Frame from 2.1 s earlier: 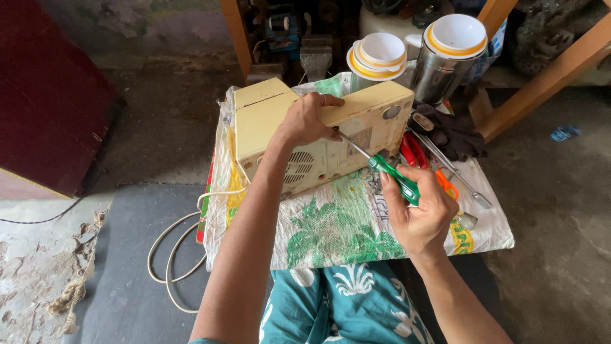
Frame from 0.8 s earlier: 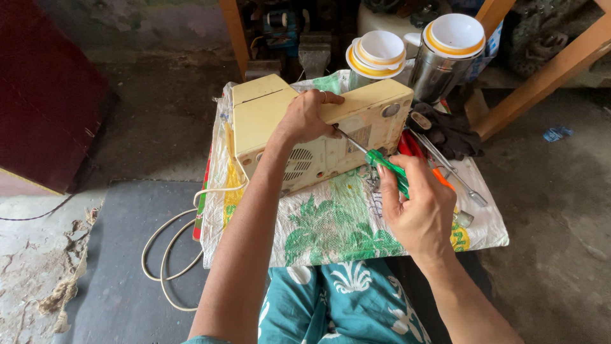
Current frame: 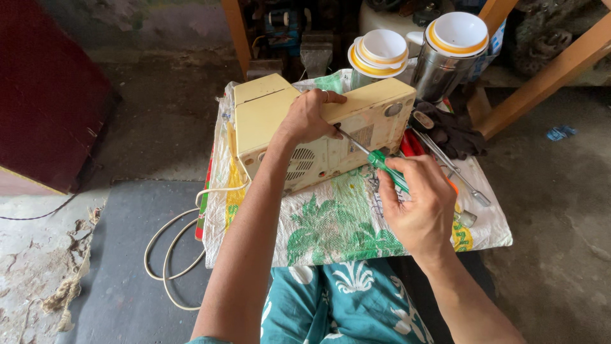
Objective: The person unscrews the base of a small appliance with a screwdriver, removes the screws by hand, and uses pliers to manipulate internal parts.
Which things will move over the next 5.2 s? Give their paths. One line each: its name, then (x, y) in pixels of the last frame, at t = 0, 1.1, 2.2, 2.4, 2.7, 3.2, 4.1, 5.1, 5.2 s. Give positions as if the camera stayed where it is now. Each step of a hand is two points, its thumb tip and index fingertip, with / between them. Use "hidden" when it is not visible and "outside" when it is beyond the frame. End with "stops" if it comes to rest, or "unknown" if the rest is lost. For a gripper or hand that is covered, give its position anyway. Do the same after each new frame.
green-handled screwdriver: (379, 161) (340, 188) (333, 188) stops
left hand: (337, 139)/(342, 99) (333, 134)/(345, 99) (317, 114)/(338, 89) (318, 114)/(338, 88) stops
right hand: (383, 172)/(391, 162) (350, 189)/(354, 183) (336, 128)/(342, 129) (337, 130)/(343, 127) (338, 128)/(343, 124) (337, 124)/(341, 127) stops

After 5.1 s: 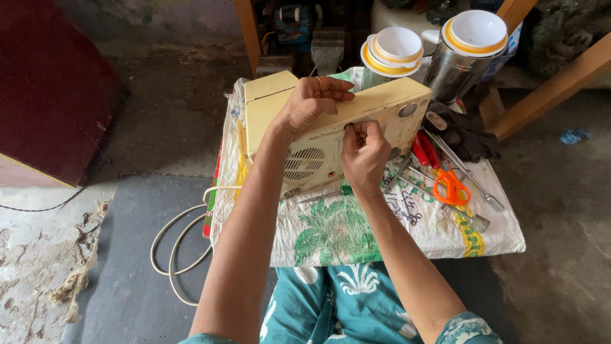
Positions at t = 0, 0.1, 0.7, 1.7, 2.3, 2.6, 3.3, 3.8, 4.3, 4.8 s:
left hand: (332, 110)/(349, 86) (332, 110)/(349, 86) (350, 113)/(352, 95) stops
right hand: (349, 127)/(354, 130) (349, 128)/(353, 130) (352, 126)/(357, 130) (349, 124)/(354, 127) (350, 126)/(355, 126) (351, 129)/(354, 127) (350, 127)/(355, 128) (351, 131)/(357, 131) (425, 45)/(430, 45) (408, 47)/(407, 49)

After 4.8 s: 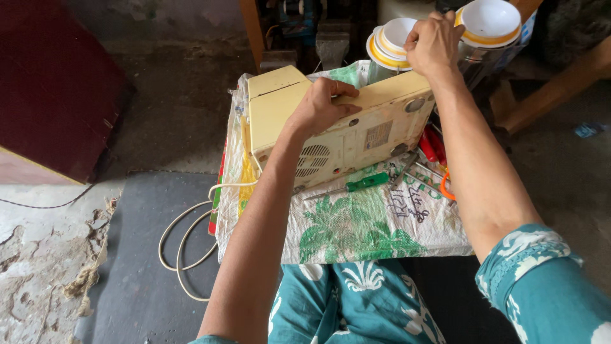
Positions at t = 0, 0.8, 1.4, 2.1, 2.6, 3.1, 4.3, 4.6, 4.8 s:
small metal screw: hidden hidden (379, 106) (374, 120) (386, 91) (407, 40) stops
left hand: (356, 111)/(355, 92) (362, 150)/(352, 93) (354, 154)/(363, 113) (356, 154)/(361, 114) (356, 151)/(357, 103) (350, 162)/(347, 95) (307, 149)/(260, 115) (336, 162)/(313, 96) (343, 160)/(346, 86)
right hand: (416, 42)/(414, 44) (440, 94)/(427, 86) (441, 96)/(423, 102) (375, 125)/(375, 119) (404, 26)/(406, 14) (360, 132)/(370, 109) (413, 115)/(442, 98) (368, 133)/(371, 123) (365, 132)/(364, 122)

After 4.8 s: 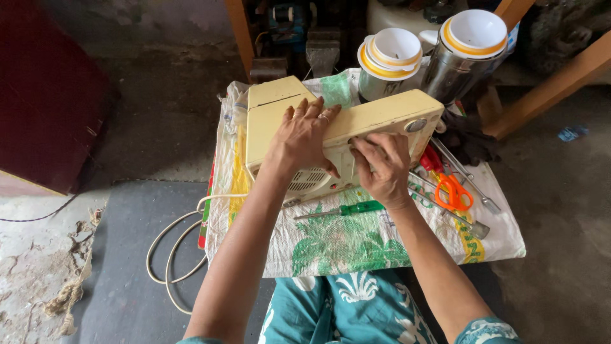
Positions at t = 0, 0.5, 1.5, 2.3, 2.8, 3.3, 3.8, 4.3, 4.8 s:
green-handled screwdriver: (345, 210) (345, 210) (345, 213) (392, 179) (395, 175) (398, 173) (403, 155) (386, 164) (369, 203)
left hand: (334, 176)/(336, 101) (334, 176)/(335, 102) (339, 173)/(335, 106) (329, 169)/(331, 104) (329, 170)/(331, 104) (329, 169)/(332, 104) (329, 171)/(331, 105) (332, 169)/(335, 105) (336, 124)/(324, 99)
right hand: (355, 149)/(355, 139) (365, 147)/(356, 140) (340, 226)/(339, 207) (386, 183)/(393, 169) (394, 181)/(401, 170) (399, 180)/(402, 167) (416, 158)/(406, 156) (391, 159)/(387, 155) (368, 214)/(361, 202)

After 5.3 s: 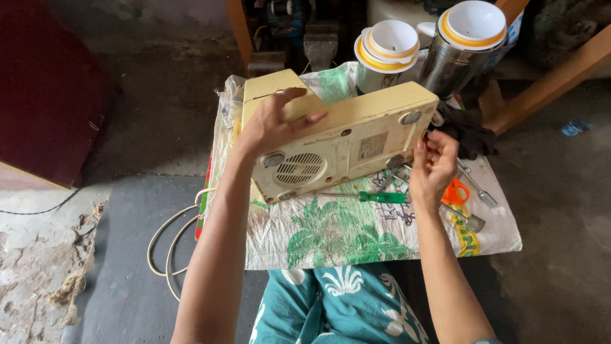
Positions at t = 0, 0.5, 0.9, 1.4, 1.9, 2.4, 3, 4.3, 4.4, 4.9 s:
cream mixer grinder base: (332, 134) (331, 129) (330, 131) (325, 120) (317, 127) (335, 122) (347, 99) (349, 105) (353, 103) (347, 102)
green-handled screwdriver: (364, 196) (364, 196) (364, 196) (364, 196) (364, 196) (364, 196) (364, 196) (367, 197) (370, 196) (407, 214)
left hand: (320, 122)/(302, 93) (255, 120)/(246, 101) (245, 124)/(238, 116) (235, 130)/(229, 122) (222, 133)/(215, 121) (230, 91)/(239, 119) (267, 66)/(218, 69) (345, 172)/(339, 49) (347, 171)/(341, 47) (343, 169)/(335, 47)
right hand: (413, 140)/(424, 136) (405, 128)/(414, 119) (400, 124)/(415, 101) (394, 99)/(406, 81) (390, 108)/(390, 92) (433, 89)/(424, 87) (434, 76)/(423, 74) (377, 209)/(378, 194) (380, 208)/(380, 195) (419, 221)/(418, 203)

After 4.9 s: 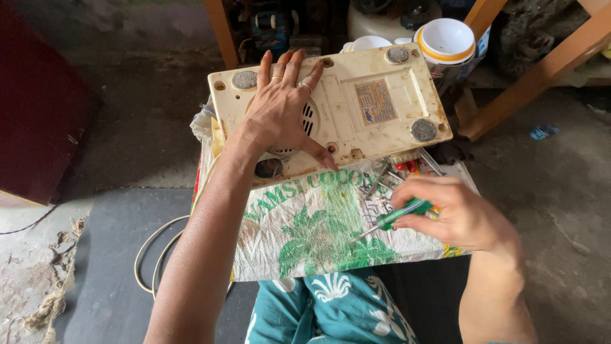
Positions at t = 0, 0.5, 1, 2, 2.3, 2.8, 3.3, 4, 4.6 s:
cream mixer grinder base: (328, 113) (333, 116) (339, 121) (339, 121) (342, 124) (346, 127) (348, 129) (343, 117) (334, 111)
green-handled screwdriver: (390, 220) (450, 106) (417, 90) (388, 96) (387, 102) (395, 106) (393, 100) (385, 82) (373, 83)
left hand: (326, 177)/(316, 61) (331, 179)/(319, 64) (301, 75)/(320, 39) (208, 54)/(265, 40) (325, 121)/(286, 35) (304, 118)/(264, 71) (283, 131)/(221, 54) (286, 101)/(268, 64) (290, 92)/(271, 58)
right hand: (400, 226)/(399, 208) (483, 86)/(535, 54) (465, 53)/(466, 46) (413, 57)/(414, 54) (415, 60)/(417, 56) (427, 65)/(428, 56) (426, 64)/(428, 58) (409, 43)/(409, 43) (411, 37)/outside

